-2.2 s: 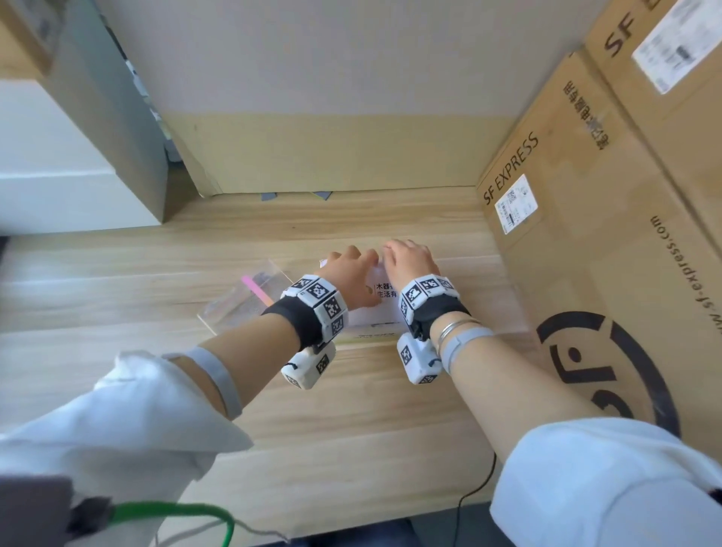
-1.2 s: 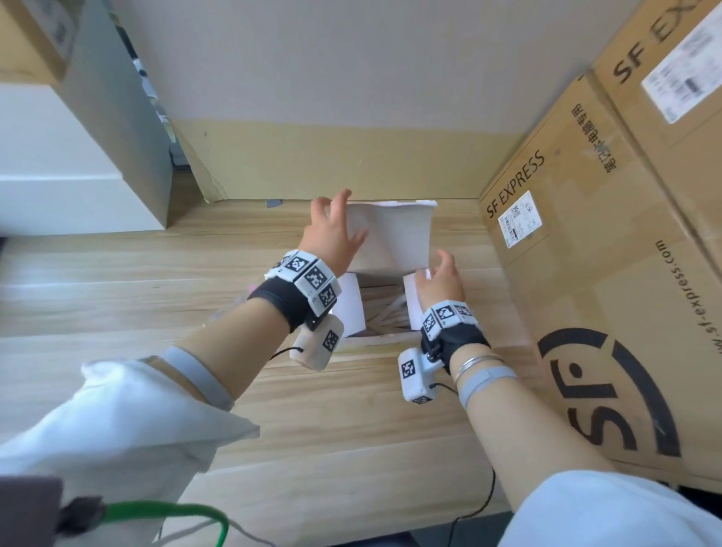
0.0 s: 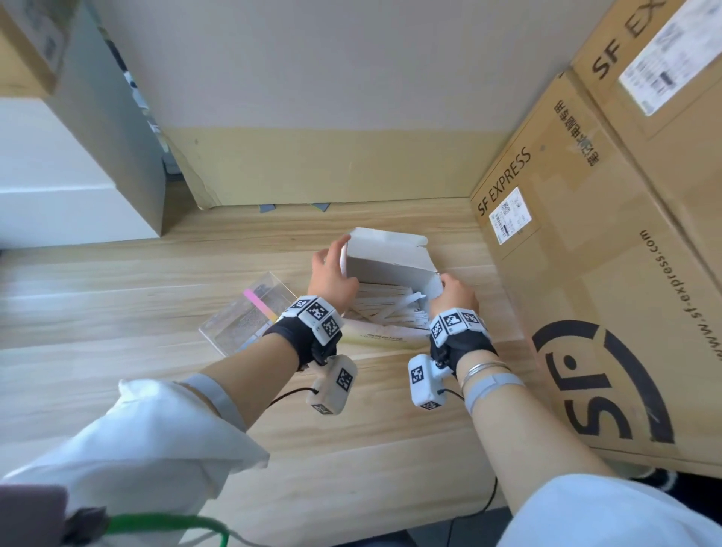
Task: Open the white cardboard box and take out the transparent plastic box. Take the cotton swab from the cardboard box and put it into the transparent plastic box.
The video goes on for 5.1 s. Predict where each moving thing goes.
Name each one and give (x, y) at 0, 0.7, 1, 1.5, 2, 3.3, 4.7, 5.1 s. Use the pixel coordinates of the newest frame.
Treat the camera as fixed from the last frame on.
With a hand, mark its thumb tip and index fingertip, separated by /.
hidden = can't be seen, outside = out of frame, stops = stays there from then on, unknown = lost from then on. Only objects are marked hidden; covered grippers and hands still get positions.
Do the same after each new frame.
white cardboard box: (388, 293) (405, 295) (405, 295) (405, 295) (405, 295) (402, 275) (398, 278) (381, 295)
transparent plastic box: (248, 316) (248, 316) (248, 316) (248, 283) (268, 295) (274, 291) stops
bunch of wrapped cotton swabs: hidden hidden hidden hidden hidden hidden (381, 289) (402, 273)
left hand: (345, 280)/(349, 236) (300, 267)/(307, 263) (261, 274)/(262, 266) (234, 233)/(247, 246) (251, 256)/(253, 257) (347, 296)/(343, 261) (342, 297)/(343, 271) (338, 308)/(331, 266)
right hand: (436, 300)/(434, 288) (367, 271)/(360, 258) (312, 283)/(312, 275) (301, 254)/(306, 232) (305, 277)/(302, 258) (385, 299)/(382, 276) (367, 301)/(377, 284) (377, 270)/(385, 282)

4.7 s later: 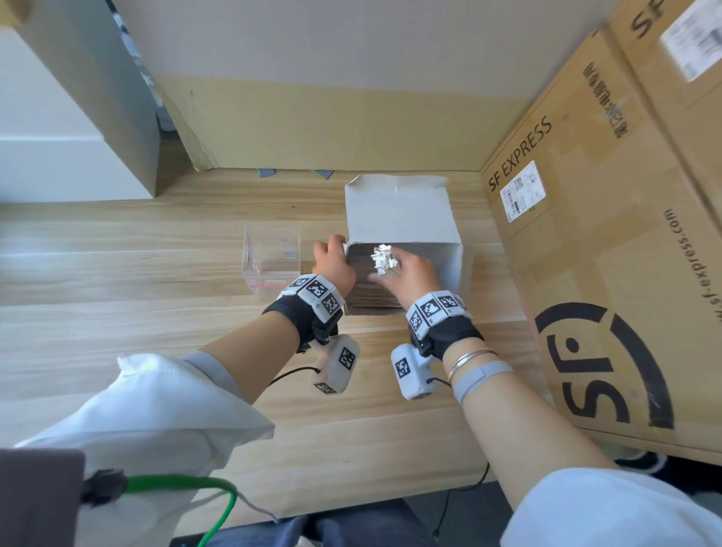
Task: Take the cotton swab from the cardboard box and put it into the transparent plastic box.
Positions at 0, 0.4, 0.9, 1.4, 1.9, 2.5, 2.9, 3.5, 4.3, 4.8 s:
white cardboard box: (403, 250) (384, 267) (373, 262) (373, 262) (373, 262) (373, 262) (373, 262) (411, 253) (408, 265) (407, 266)
bunch of wrapped cotton swabs: (384, 262) (407, 244) (367, 211) (270, 201) (280, 252) (289, 253) stops
left hand: (343, 268)/(344, 242) (338, 280)/(332, 236) (282, 216)/(295, 191) (253, 224)/(264, 224) (254, 224)/(267, 227) (273, 212)/(286, 197) (349, 251)/(349, 223) (346, 273)/(338, 229) (344, 285)/(343, 246) (348, 284)/(344, 246)
right hand: (368, 273)/(379, 256) (381, 241)/(389, 254) (344, 203)/(355, 221) (256, 188)/(260, 209) (271, 245)/(277, 232) (331, 224)/(329, 223) (376, 245)/(377, 245) (381, 272)/(377, 261) (384, 313)/(378, 288) (380, 317)/(377, 304)

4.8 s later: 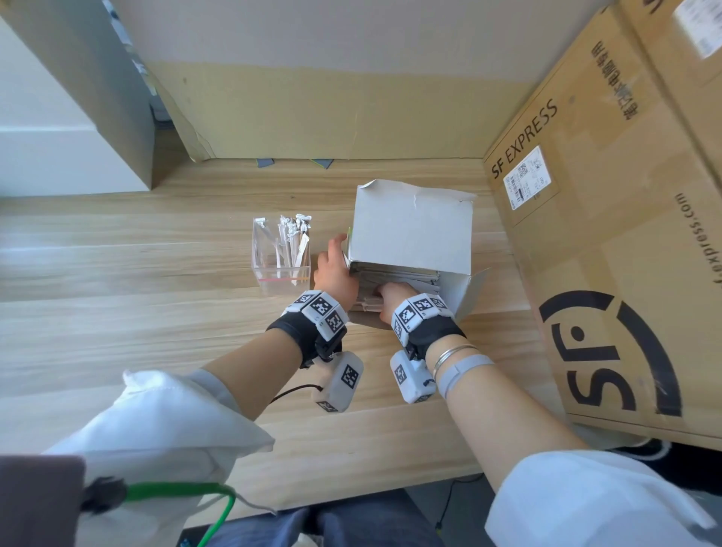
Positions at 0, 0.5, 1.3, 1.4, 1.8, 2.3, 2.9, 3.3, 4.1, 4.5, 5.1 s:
white cardboard box: (411, 255) (406, 246) (363, 255) (363, 255) (363, 255) (363, 255) (363, 255) (397, 261) (408, 253) stops
bunch of wrapped cotton swabs: hidden (385, 259) (374, 211) (358, 201) (290, 192) (278, 241) hidden hidden hidden hidden hidden
left hand: (350, 275)/(345, 236) (345, 265)/(337, 236) (292, 217)/(295, 193) (271, 217)/(266, 195) (252, 218)/(263, 213) (252, 218)/(262, 214) (311, 210)/(324, 190) (353, 271)/(347, 219) (343, 289)/(342, 247) stops
right hand: (382, 308)/(379, 294) (369, 272)/(377, 261) (348, 191)/(362, 219) (333, 178)/(344, 204) (265, 159)/(272, 180) (269, 219)/(273, 219) (342, 217)/(344, 220) (388, 247)/(381, 253) (378, 290)/(380, 265) (383, 303)/(378, 289) (387, 313)/(377, 288)

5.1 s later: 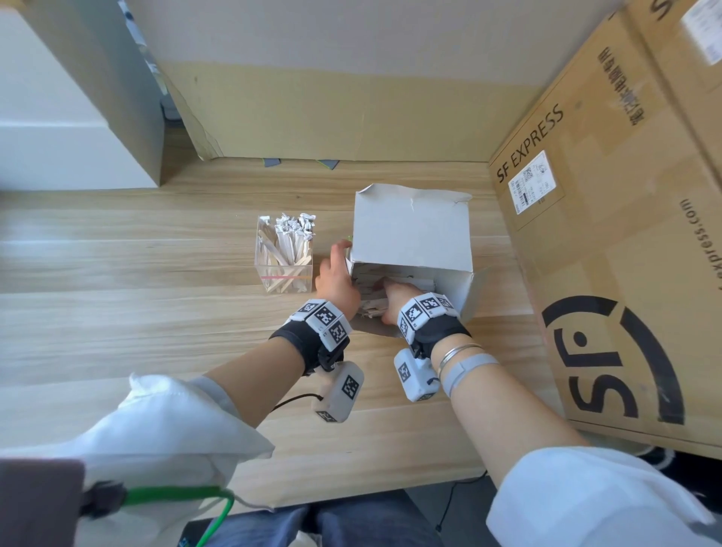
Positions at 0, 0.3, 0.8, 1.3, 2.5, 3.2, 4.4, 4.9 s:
white cardboard box: (412, 257) (412, 258) (409, 251) (393, 264) (381, 256) stops
bunch of wrapped cotton swabs: hidden hidden (382, 269) (407, 244) (291, 215) (298, 233) (286, 239) hidden
left hand: (340, 290)/(347, 246) (340, 289)/(347, 245) (346, 281)/(344, 238) (338, 278)/(335, 231) (259, 222)/(265, 214) (259, 224)/(269, 212) stops
right hand: (389, 313)/(379, 288) (390, 309)/(387, 303) (388, 284)/(381, 277) (386, 245)/(393, 247) (270, 207)/(271, 203) (270, 243)/(303, 211) (291, 256)/(291, 257) (304, 220)/(313, 243)

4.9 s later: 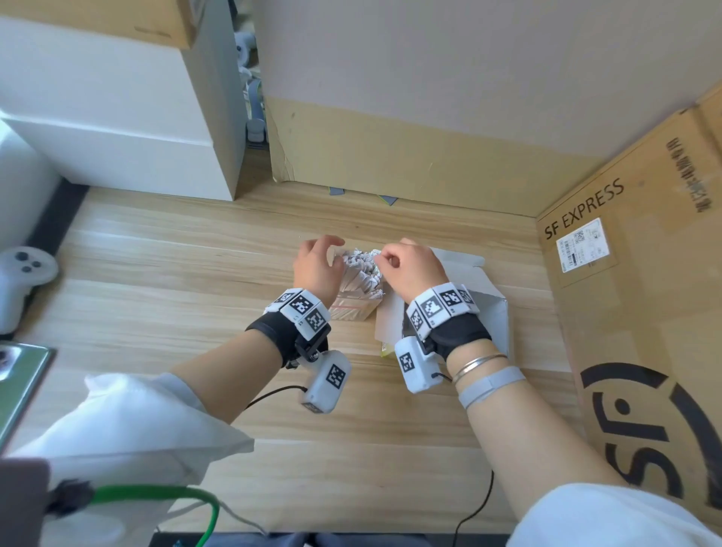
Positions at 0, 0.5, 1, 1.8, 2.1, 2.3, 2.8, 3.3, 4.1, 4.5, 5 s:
white cardboard box: (463, 302) (463, 302) (478, 316) (488, 299) (489, 301) (491, 303) (492, 298) (472, 306) (449, 296) stops
bunch of wrapped cotton swabs: hidden hidden hidden hidden hidden hidden (434, 318) (459, 289) (431, 238) (381, 252) (365, 265)
left hand: (338, 255)/(343, 242) (407, 278)/(425, 258) (408, 311)/(409, 255) (409, 310)/(420, 276) (407, 311)/(420, 276) (409, 311)/(420, 270) (412, 309)/(421, 267) (407, 303)/(405, 267) (365, 267)/(360, 242) (345, 261)/(346, 237) (340, 257)/(335, 239)
right hand: (379, 255)/(384, 277) (437, 288)/(435, 299) (454, 312)/(443, 314) (439, 340)/(438, 325) (440, 342)/(446, 330) (434, 351)/(440, 340) (443, 335)/(440, 329) (436, 298)/(450, 305) (410, 209)/(417, 231) (361, 230)/(362, 248) (341, 269)/(371, 235)

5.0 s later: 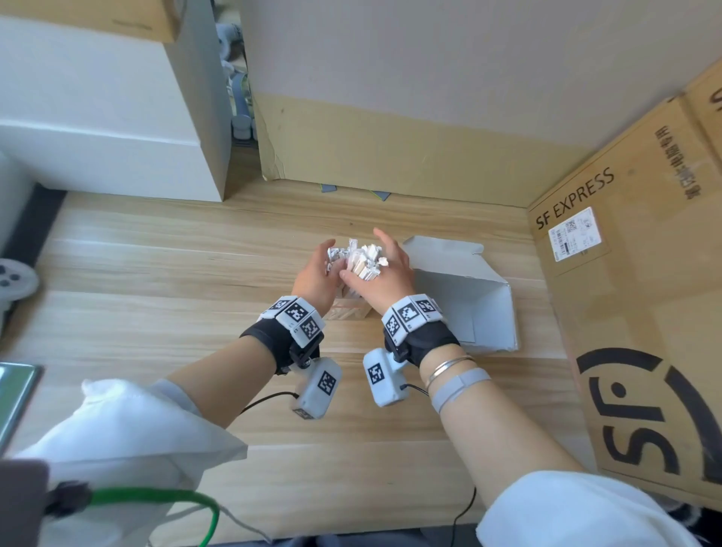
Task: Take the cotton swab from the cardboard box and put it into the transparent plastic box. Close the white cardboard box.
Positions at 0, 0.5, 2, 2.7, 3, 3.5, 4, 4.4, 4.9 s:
white cardboard box: (460, 298) (460, 298) (460, 298) (460, 298) (460, 298) (460, 298) (460, 298) (460, 298) (412, 307)
transparent plastic box: (352, 291) (345, 289) (359, 285) (369, 198) stops
left hand: (340, 257)/(332, 238) (329, 247)/(338, 246) (341, 248)/(332, 244) (354, 153)/(341, 154) (351, 160)/(342, 160) (363, 164)/(348, 158) (404, 225)/(390, 202) (418, 290)/(396, 253) (345, 284)/(345, 255)
right hand: (342, 268)/(370, 232) (344, 283)/(341, 246) (372, 244)/(378, 230) (394, 170)/(390, 151) (391, 174)/(389, 161) (407, 176)/(402, 167) (431, 229)/(412, 226) (448, 264)/(432, 261) (442, 282)/(449, 263)

